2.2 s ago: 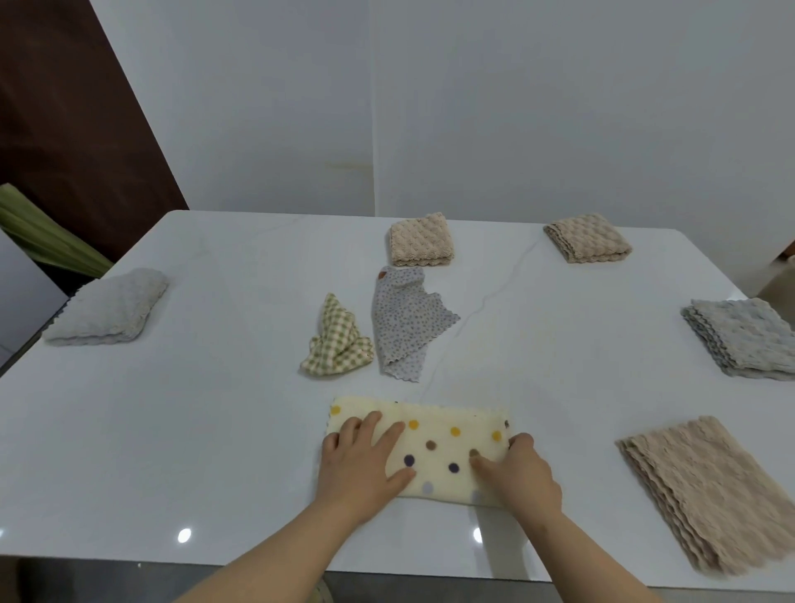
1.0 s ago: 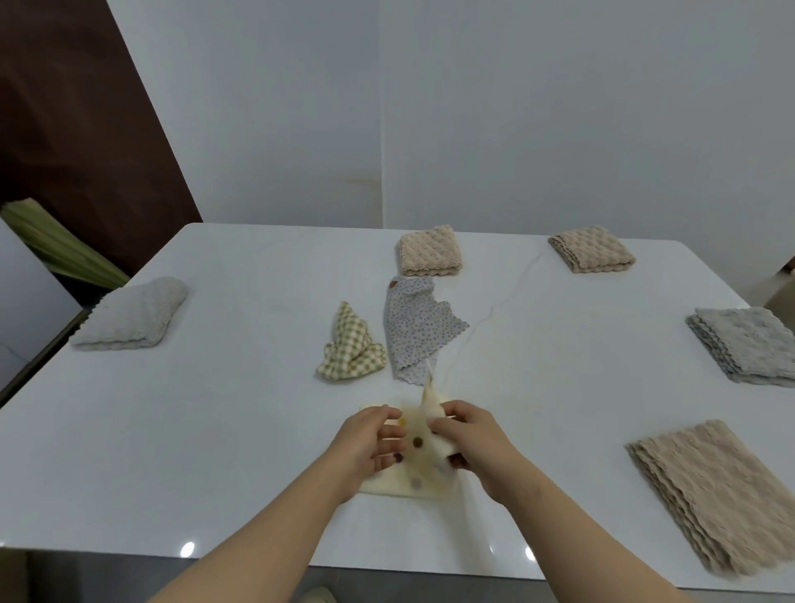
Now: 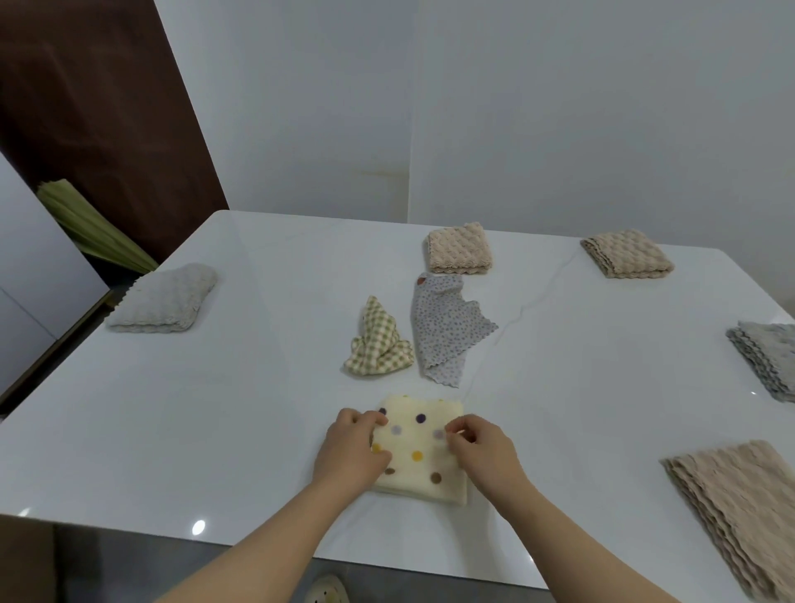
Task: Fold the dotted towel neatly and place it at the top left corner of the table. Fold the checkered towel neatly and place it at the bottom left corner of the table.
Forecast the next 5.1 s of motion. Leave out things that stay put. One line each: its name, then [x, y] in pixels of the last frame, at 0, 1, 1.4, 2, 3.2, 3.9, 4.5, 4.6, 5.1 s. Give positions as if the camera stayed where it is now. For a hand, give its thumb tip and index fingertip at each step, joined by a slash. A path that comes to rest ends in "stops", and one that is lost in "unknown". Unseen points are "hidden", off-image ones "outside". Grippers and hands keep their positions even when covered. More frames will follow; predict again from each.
cream polka-dot towel: [419, 448] [417, 450] [426, 455] [400, 364] [310, 236] [308, 230] stops
green checkered towel: [379, 343] [379, 343] [379, 343] [379, 343] [379, 343] [379, 343] [390, 355] [395, 367] [416, 422]
gray floral-patterned towel: [447, 324] [447, 324] [447, 324] [447, 324] [447, 324] [447, 324] [447, 324] [447, 324] [458, 365]
left hand: [387, 444]/[386, 412] [405, 454]/[372, 421] [412, 460]/[393, 453] [369, 364]/[367, 364] [288, 240]/[279, 233] [297, 249]/[300, 250] [384, 357]/[384, 344] [388, 375]/[387, 356] [412, 435]/[403, 432]
right hand: [452, 433]/[442, 433] [434, 481]/[457, 440] [452, 473]/[474, 482] [430, 374]/[434, 376] [325, 245]/[330, 237] [340, 249]/[337, 246] [400, 356]/[397, 345] [406, 377]/[400, 364] [433, 443]/[429, 436]

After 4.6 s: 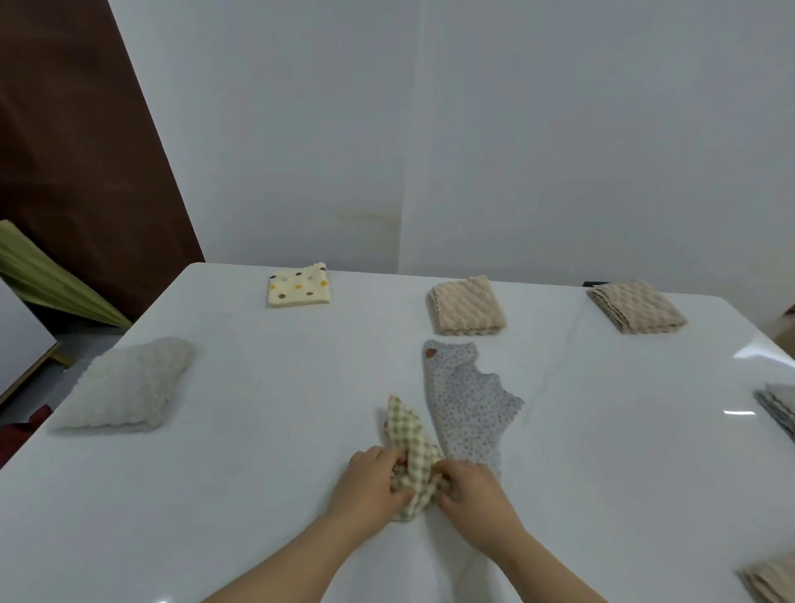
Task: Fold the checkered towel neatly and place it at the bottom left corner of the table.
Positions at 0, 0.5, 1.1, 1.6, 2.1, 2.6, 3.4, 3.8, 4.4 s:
green checkered towel: [414, 458] [451, 540] [432, 507] [424, 509] [464, 562] [492, 586] outside [476, 595] [453, 541]
gray floral-patterned towel: [468, 403] [486, 452] [486, 434] stops
left hand: [414, 482]/[408, 452] [456, 572]/[449, 576] [417, 524]/[403, 472] [417, 525]/[427, 497] [448, 557]/[454, 564] [486, 580]/[494, 602] [489, 585]/[491, 594] [447, 557]/[462, 569] [361, 536]/[369, 542]
right hand: [436, 483]/[425, 463] [482, 581]/[474, 569] [492, 534]/[484, 491] [450, 554]/[444, 522] [485, 562]/[468, 560] [500, 579]/outside [492, 597]/outside [501, 594]/outside [530, 561]/[527, 575]

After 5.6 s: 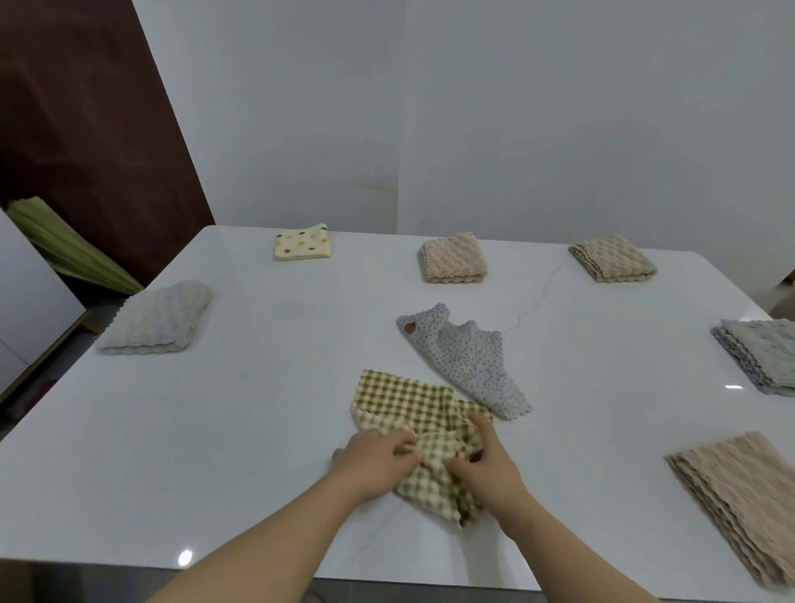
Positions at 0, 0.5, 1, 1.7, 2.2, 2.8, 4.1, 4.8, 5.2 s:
green checkered towel: [425, 440] [413, 438] [369, 406] [300, 374] [294, 372] [291, 367] [285, 371] [299, 373] [297, 370]
left hand: [423, 449]/[416, 434] [348, 439]/[350, 412] [338, 400]/[337, 372] [282, 355]/[287, 350] [265, 402]/[272, 377] [228, 393]/[222, 392] [233, 331]/[239, 337] [252, 327]/[255, 333] [254, 332]/[253, 312]
right hand: [445, 456]/[457, 416] [448, 434]/[451, 426] [389, 407]/[399, 377] [337, 372]/[337, 365] [288, 439]/[306, 398] [346, 463]/[326, 428] [355, 356]/[348, 351] [367, 356]/[360, 358] [364, 348]/[371, 345]

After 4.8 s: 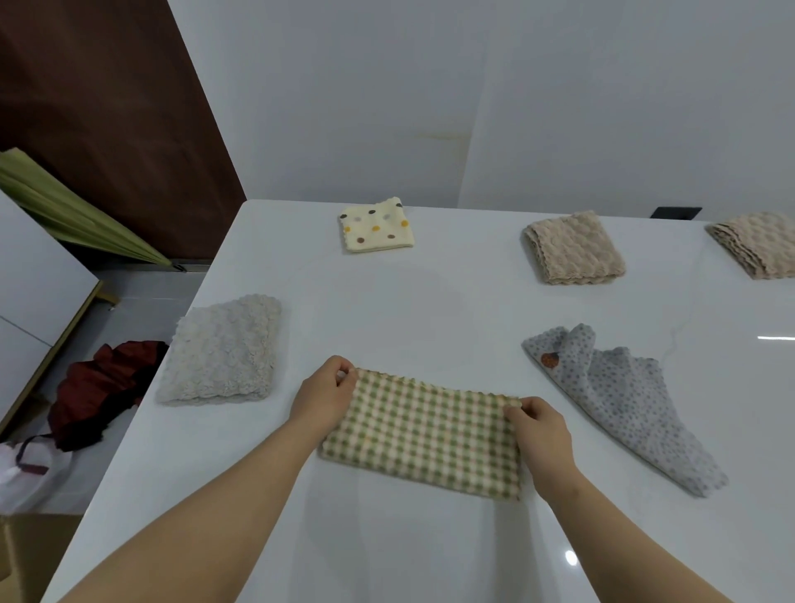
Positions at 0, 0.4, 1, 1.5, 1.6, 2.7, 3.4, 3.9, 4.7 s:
green checkered towel: [426, 433] [426, 432] [427, 440] [430, 443] [431, 442] [441, 449] [446, 450] [447, 451] [404, 449]
left hand: [352, 366]/[355, 373] [364, 381]/[352, 347] [346, 440]/[352, 435] [353, 449]/[357, 437] [356, 451]/[360, 437] [373, 454]/[376, 430] [464, 490]/[415, 445] [470, 509]/[415, 444] [364, 410]/[382, 418]
right hand: [511, 409]/[506, 415] [513, 404]/[517, 395] [501, 464]/[515, 452] [516, 468]/[518, 481] [518, 466]/[516, 475] [501, 489]/[518, 501] [509, 488]/[522, 479] [510, 491]/[523, 478] [411, 441]/[415, 422]

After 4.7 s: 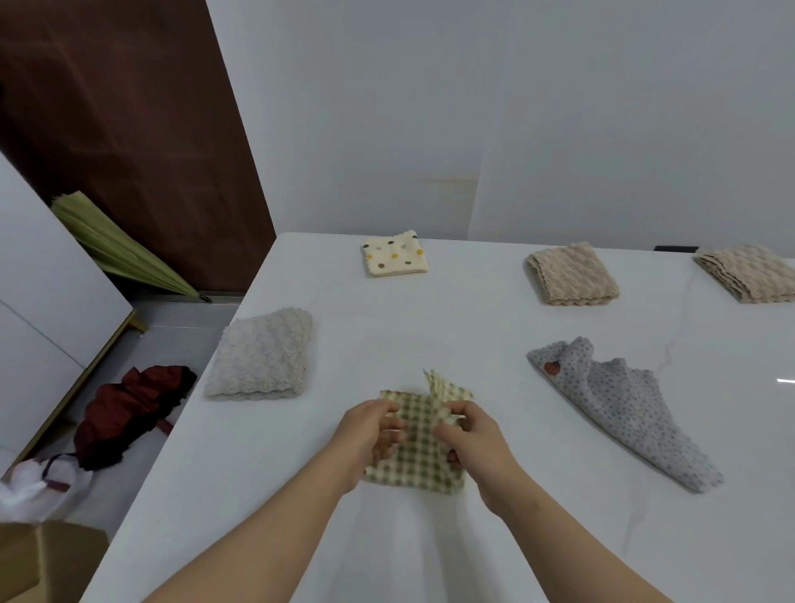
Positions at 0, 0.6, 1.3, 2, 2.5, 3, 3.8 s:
green checkered towel: [422, 438] [414, 439] [415, 441] [538, 488] outside outside [755, 587]
left hand: [388, 401]/[403, 409] [384, 436]/[396, 402] [394, 445]/[380, 441] [506, 473]/[507, 470] outside/[693, 576] outside [615, 458]/[607, 441]
right hand: [429, 424]/[432, 409] [435, 433]/[431, 431] [439, 453]/[448, 453] [576, 504]/[572, 507] outside outside [711, 491]/[688, 474]

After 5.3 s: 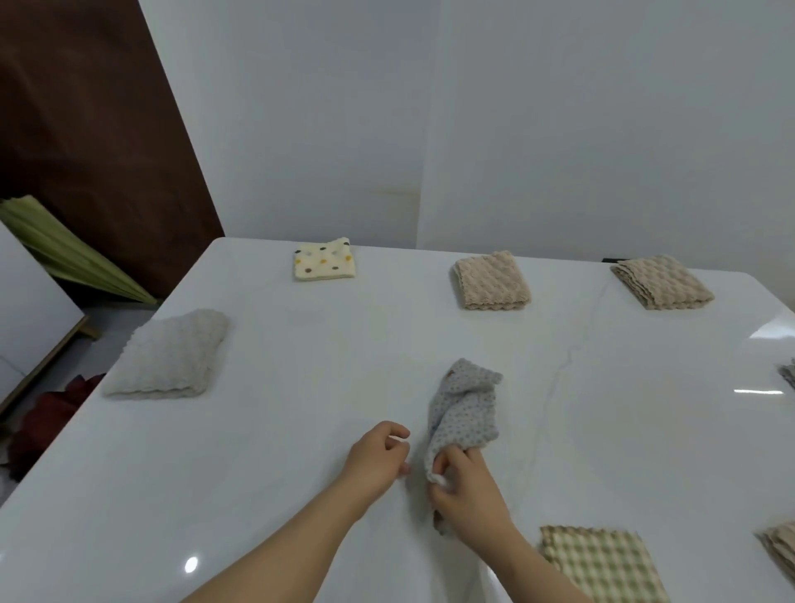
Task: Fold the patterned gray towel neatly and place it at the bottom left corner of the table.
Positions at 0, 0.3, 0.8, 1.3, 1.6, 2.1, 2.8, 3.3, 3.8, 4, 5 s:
gray floral-patterned towel: [460, 425] [380, 443] [325, 469] [331, 475] [337, 476] [345, 478] [354, 486] [352, 480] [353, 468] [355, 469] [350, 460]
left hand: [402, 441]/[412, 435] [355, 439]/[354, 437] [285, 448]/[286, 456] [326, 444]/[313, 453] [310, 442]/[310, 452] [289, 435]/[291, 419] [331, 419]/[329, 411] [330, 410]/[326, 412] [296, 396]/[308, 383] [318, 411]/[332, 396] [325, 475]/[328, 457]
right hand: [433, 475]/[437, 475] [325, 501]/[333, 501] [324, 457]/[328, 447] [334, 477]/[333, 483] [352, 467]/[338, 462] [400, 466]/[397, 469] [408, 462]/[408, 436] [382, 440]/[379, 419] [386, 424]/[383, 405] [384, 428]/[382, 409] [349, 476]/[354, 454]

